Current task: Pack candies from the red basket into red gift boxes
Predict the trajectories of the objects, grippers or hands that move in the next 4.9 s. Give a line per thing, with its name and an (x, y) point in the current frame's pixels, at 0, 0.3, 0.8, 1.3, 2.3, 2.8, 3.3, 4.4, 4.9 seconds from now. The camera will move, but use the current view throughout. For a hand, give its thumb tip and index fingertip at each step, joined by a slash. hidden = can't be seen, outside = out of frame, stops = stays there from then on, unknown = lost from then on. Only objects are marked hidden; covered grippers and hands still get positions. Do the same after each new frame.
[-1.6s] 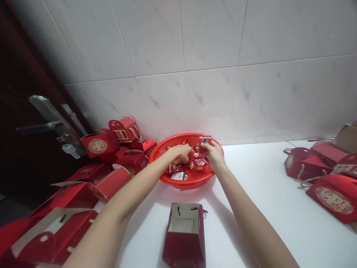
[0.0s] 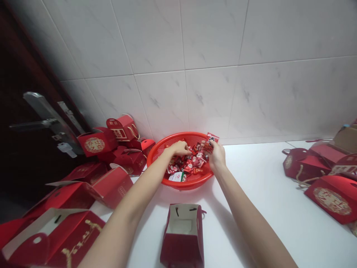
left hand: (191, 153)/(188, 152) (191, 160)/(198, 157) (195, 160)/(201, 160) (202, 139)/(199, 141) (195, 153)/(195, 151) (194, 147)/(192, 147) (193, 146)/(192, 142) (192, 147)/(191, 147) (195, 136)/(196, 136)

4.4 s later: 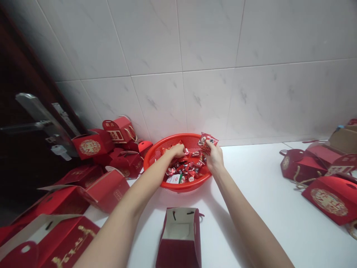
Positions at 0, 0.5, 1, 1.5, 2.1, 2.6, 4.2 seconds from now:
left hand: (190, 148)/(189, 148) (193, 138)/(194, 137) (194, 140)/(193, 135) (192, 136)/(194, 131) (185, 159)/(192, 157) (183, 173)/(187, 166) (195, 182)/(194, 175)

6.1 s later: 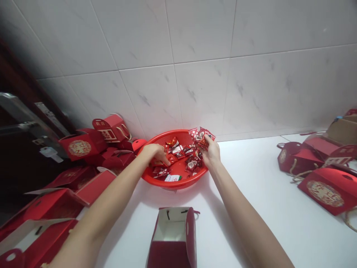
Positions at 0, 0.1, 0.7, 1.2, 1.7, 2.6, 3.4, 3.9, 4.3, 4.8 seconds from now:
left hand: (170, 170)/(165, 161) (167, 176)/(166, 164) (168, 150)/(169, 151) (186, 160)/(188, 155) (188, 155)/(189, 154) (185, 163)/(192, 151) (185, 151)/(189, 150) (191, 156)/(194, 152) (191, 162)/(193, 158) (192, 157)/(197, 151)

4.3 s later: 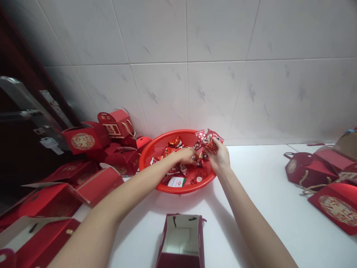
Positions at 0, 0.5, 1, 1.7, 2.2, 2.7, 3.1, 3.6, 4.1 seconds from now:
bunch of red wrapped candies: (209, 139) (212, 139) (210, 139) (210, 138) (210, 138) (210, 138) (209, 138) (206, 139) (208, 176)
small dark red wrapped candy: hidden hidden hidden hidden hidden hidden hidden (190, 144) (176, 216)
left hand: (196, 165)/(197, 160) (197, 160)/(203, 153) (199, 165)/(202, 163) (181, 151)/(186, 151) (177, 166)/(186, 158) (185, 163)/(183, 159) (180, 171)/(183, 163) (193, 147)/(187, 144) (182, 235)/(184, 222)
right hand: (211, 136)/(213, 139) (214, 136)/(216, 138) (213, 136)/(215, 139) (213, 135)/(214, 137) (213, 135)/(214, 138) (212, 135)/(214, 138) (212, 135)/(213, 138) (209, 133)/(209, 135) (214, 168)/(211, 170)

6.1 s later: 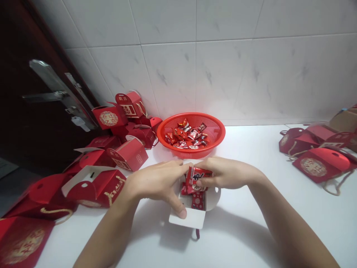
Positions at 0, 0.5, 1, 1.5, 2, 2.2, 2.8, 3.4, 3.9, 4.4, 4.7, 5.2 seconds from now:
red gift box with red cord handles: (193, 199) (193, 200) (192, 199) (192, 195) (200, 184) (201, 183) (201, 187) (205, 188) (204, 188) (203, 187) (203, 193) (204, 190)
bunch of red wrapped candies: (195, 183) (195, 187) (191, 195) (191, 196) hidden hidden hidden hidden hidden hidden hidden hidden
left hand: (186, 214)/(190, 180) (185, 213)/(191, 178) (183, 213)/(191, 177) (184, 212)/(190, 176) (196, 173)/(205, 165) (193, 174)/(194, 172) (200, 188)/(203, 169) (208, 185)/(207, 165) (206, 181)/(209, 169) (214, 190)/(210, 168) (210, 202)/(210, 163) (208, 202)/(216, 164)
right hand: (198, 184)/(196, 188) (198, 192)/(186, 180) (198, 190)/(189, 190) (207, 193)/(196, 186) (226, 188)/(219, 179) (228, 183)/(220, 171) (226, 182)/(224, 163) (215, 195)/(207, 173) (215, 195)/(208, 170) (221, 185)/(212, 163) (219, 178)/(211, 171) (213, 177)/(205, 174)

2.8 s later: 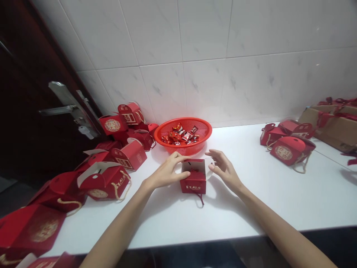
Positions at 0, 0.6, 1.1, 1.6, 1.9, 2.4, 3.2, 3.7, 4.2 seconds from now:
red gift box with red cord handles: (194, 177) (197, 179) (197, 178) (196, 179) (196, 184) (197, 183) (193, 185) (196, 173) (208, 172)
left hand: (190, 172)/(192, 159) (195, 169)/(195, 155) (194, 166)/(197, 157) (200, 172)/(199, 158) (197, 182)/(198, 154) (196, 182)/(203, 154) (185, 184)/(182, 161) (186, 144)/(189, 135) (216, 152)/(207, 131)
right hand: (209, 164)/(208, 152) (201, 175)/(196, 161) (200, 175)/(196, 159) (205, 167)/(200, 154) (204, 164)/(200, 162) (200, 163)/(194, 164) (196, 166)/(198, 164) (197, 145)/(195, 141) (203, 142)/(204, 132)

